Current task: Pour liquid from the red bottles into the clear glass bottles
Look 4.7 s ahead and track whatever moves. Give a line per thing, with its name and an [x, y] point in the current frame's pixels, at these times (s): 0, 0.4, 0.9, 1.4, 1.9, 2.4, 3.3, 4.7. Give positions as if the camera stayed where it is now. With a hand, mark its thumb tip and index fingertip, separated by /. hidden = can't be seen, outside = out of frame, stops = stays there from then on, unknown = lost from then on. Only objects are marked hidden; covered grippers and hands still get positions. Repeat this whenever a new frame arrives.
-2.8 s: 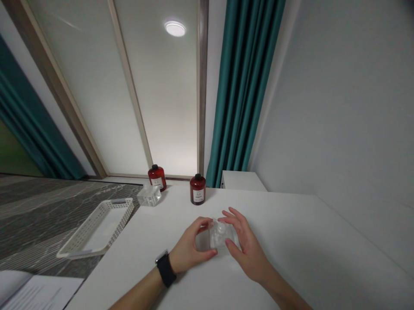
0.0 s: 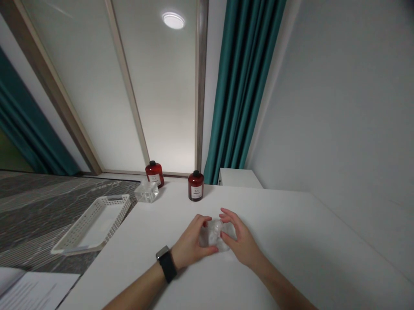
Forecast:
clear square glass bottle: [218, 235] [217, 234] [212, 230] [208, 227] [214, 219] [213, 209] [204, 201] [204, 201]
clear square glass bottle: [147, 192] [147, 192] [147, 192] [147, 192] [147, 192] [147, 192] [148, 191] [209, 241]
small clear bottle cap: [217, 226] [216, 225] [211, 221] [209, 218] [215, 209] [213, 200] [203, 192] [203, 192]
small clear bottle cap: [144, 183] [144, 183] [144, 183] [144, 183] [144, 183] [144, 183] [145, 183] [209, 232]
left hand: [216, 250]/[214, 221] [216, 249]/[212, 225] [212, 245]/[209, 216] [198, 222]/[202, 218] [205, 235]/[210, 234] [195, 248]/[201, 246] [151, 193]/[142, 186] [161, 178]/[149, 171]
right hand: [221, 232]/[221, 210] [218, 231]/[217, 212] [219, 241]/[220, 210] [219, 232]/[221, 208] [222, 221]/[225, 202] [218, 212]/[224, 192] [208, 241]/[200, 241] [216, 253]/[211, 219]

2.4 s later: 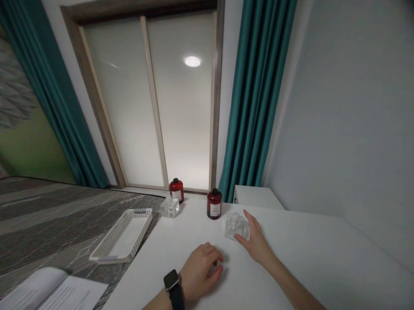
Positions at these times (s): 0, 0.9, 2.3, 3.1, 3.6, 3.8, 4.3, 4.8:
clear square glass bottle: [236, 226] [232, 218] stops
clear square glass bottle: [169, 208] [171, 206] [230, 262] [228, 261] [229, 238] [228, 235] [236, 250] [235, 252]
red bottle with white label and black cap: [177, 191] [177, 191] [177, 191] [204, 229] [202, 230] [203, 231] [206, 227] [208, 226]
small clear bottle cap: [236, 218] [232, 210] stops
small clear bottle cap: [168, 199] [169, 198] [230, 253] [228, 251] [230, 229] [228, 225] [236, 241] [236, 242]
left hand: [217, 268]/[223, 266] [174, 208]/[167, 201] [183, 194]/[173, 187] [208, 238]/[206, 219] [206, 239]/[205, 219] [206, 240]/[205, 219] [211, 237]/[206, 217] [210, 249]/[219, 247]
right hand: [238, 231]/[243, 211] [230, 261]/[222, 260] [239, 276]/[232, 239] [237, 277]/[229, 237] [233, 247]/[229, 221] [232, 241]/[230, 217] [243, 261]/[239, 229] [243, 261]/[242, 230]

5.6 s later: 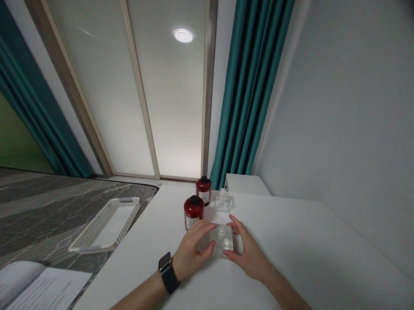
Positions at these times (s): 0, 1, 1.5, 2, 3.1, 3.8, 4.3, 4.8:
clear square glass bottle: [223, 241] [220, 244] [222, 248] [224, 251] stops
small clear bottle cap: [223, 232] [222, 234] [223, 237] [225, 240] stops
left hand: [213, 240]/[220, 229] [222, 260]/[218, 233] [220, 263]/[219, 233] [223, 270]/[221, 234] [222, 271]/[218, 237] stops
right hand: [228, 252]/[229, 217] [223, 239]/[223, 228] [231, 240]/[227, 226] [224, 245]/[222, 224] [224, 246]/[221, 226] [226, 250]/[226, 222] stops

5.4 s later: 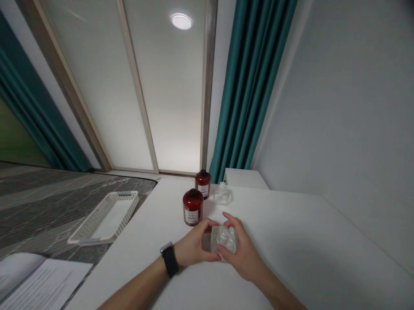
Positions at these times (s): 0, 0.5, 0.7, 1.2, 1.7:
small clear bottle cap: [224, 235] [225, 234] [225, 234] [225, 231] [231, 226]
right hand: [224, 246]/[223, 215] [226, 244]/[224, 214] [225, 242]/[225, 213] [228, 239]/[228, 214] [230, 233]/[234, 212]

